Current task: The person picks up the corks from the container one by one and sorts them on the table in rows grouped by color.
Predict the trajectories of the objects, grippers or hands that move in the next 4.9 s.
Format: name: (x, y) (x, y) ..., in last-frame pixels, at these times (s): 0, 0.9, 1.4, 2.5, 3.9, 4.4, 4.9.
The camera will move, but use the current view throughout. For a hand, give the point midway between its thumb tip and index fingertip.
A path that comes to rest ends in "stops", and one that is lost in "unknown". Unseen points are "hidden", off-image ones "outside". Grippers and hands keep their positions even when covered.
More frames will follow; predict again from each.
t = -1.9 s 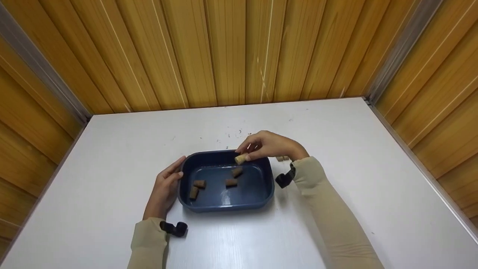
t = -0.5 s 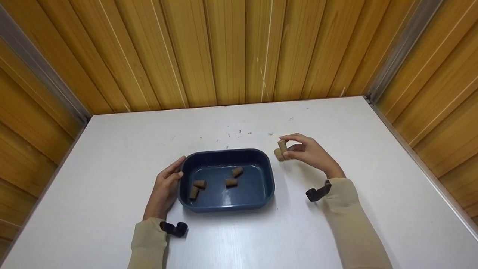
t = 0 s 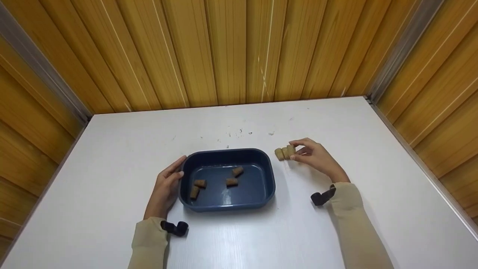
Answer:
right hand: (294, 152) (307, 153) (306, 152) (307, 151) (265, 148) (251, 157) (240, 167)

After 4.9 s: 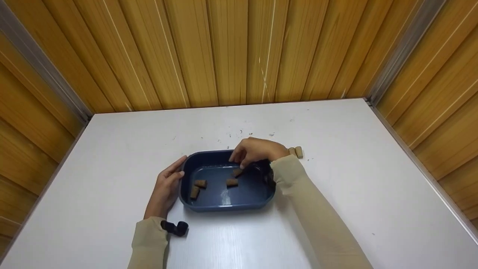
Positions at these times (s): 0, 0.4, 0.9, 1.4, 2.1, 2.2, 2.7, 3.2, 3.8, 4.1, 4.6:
dark brown cork: (238, 173) (238, 173) (237, 175) (238, 175) (234, 170) (234, 169) (238, 162) (249, 157) (263, 152) (269, 151) (279, 155)
right hand: (241, 167) (239, 174) (240, 178) (239, 178) (236, 174) (236, 173) (241, 166) (254, 161) (267, 156) (273, 154) (282, 158)

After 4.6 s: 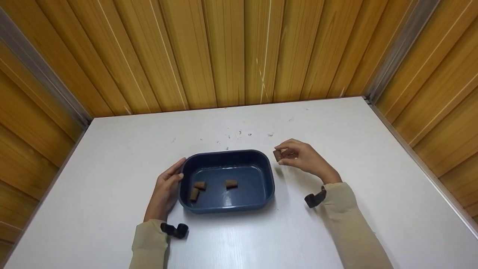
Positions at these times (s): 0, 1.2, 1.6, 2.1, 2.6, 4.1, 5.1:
dark brown cork: (278, 155) (283, 166) stops
right hand: (282, 159) (286, 169) (286, 169) (286, 169) (289, 164) (252, 164) (233, 181)

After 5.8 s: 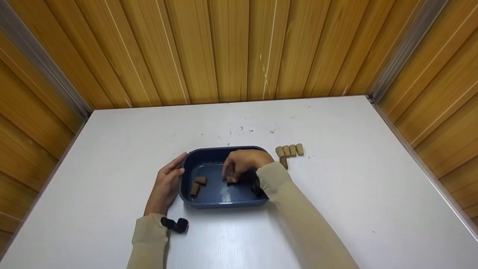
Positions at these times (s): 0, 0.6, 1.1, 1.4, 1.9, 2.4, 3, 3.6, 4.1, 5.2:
dark brown cork: (232, 179) (233, 175) (236, 168) (240, 163) (249, 152) (262, 146) (282, 151) (289, 158) (290, 160) (291, 162)
right hand: (233, 183) (234, 179) (239, 171) (245, 166) (253, 157) (267, 150) (286, 155) (294, 161) (295, 164) (295, 159)

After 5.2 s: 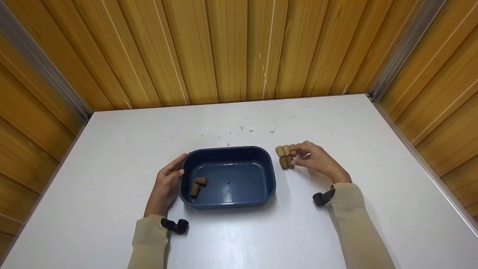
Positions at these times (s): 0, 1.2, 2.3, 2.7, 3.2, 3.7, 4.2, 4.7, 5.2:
dark brown cork: (201, 181) (201, 181) (201, 181) (201, 181) (201, 181) (200, 180) (203, 179) (211, 174) (223, 165)
right hand: (295, 158) (261, 148) (224, 160) (219, 162) (209, 175) (207, 183) (207, 182) (215, 177) (226, 169)

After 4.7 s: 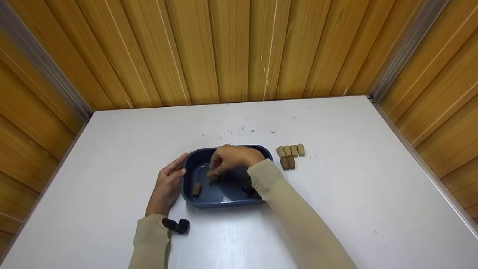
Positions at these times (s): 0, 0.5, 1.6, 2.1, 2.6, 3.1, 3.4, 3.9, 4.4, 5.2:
dark brown cork: (212, 174) (224, 165) (256, 146) (273, 147) (290, 155) (298, 159) stops
right hand: (216, 177) (227, 169) (262, 147) (277, 145) (294, 151) (302, 156) (304, 159) (302, 159) (302, 156) (274, 148)

